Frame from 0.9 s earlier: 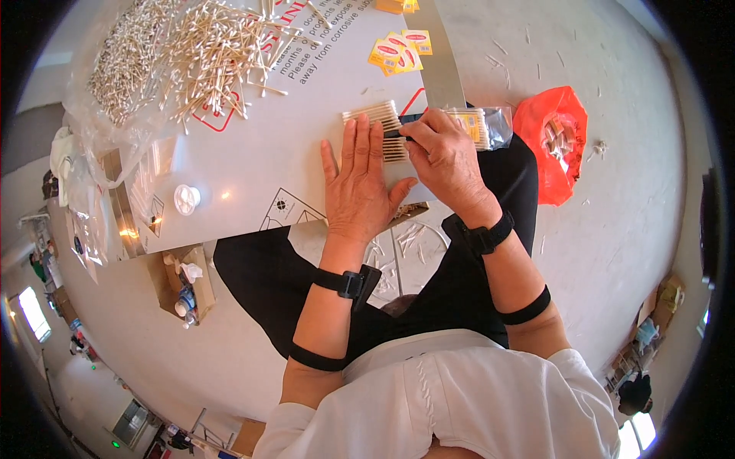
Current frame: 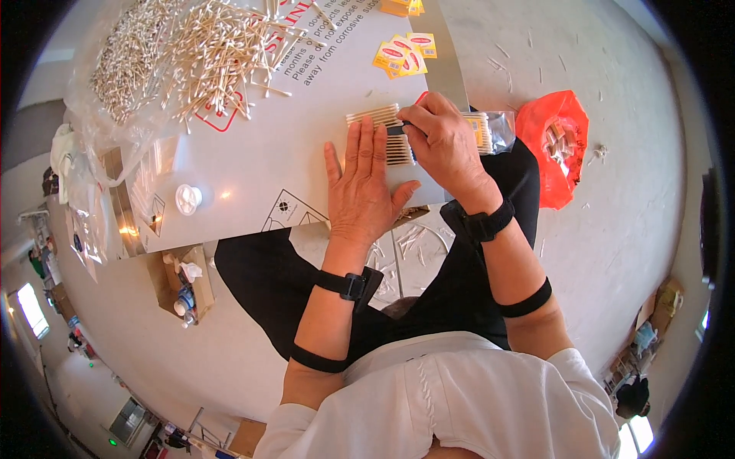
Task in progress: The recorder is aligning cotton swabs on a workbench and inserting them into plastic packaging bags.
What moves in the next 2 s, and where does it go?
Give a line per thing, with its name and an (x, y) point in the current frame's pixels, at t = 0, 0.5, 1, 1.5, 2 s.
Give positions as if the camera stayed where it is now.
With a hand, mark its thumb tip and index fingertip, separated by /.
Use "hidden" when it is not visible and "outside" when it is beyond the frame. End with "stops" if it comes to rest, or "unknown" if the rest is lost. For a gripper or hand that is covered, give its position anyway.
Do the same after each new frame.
wide row of aligned cotton swabs: hidden hidden hidden (389, 143) (428, 135)
right hand: (411, 127)/(405, 118) (401, 109)/(405, 112) (414, 158)/(402, 124) (450, 153)/(474, 98) (448, 171)/(470, 108)

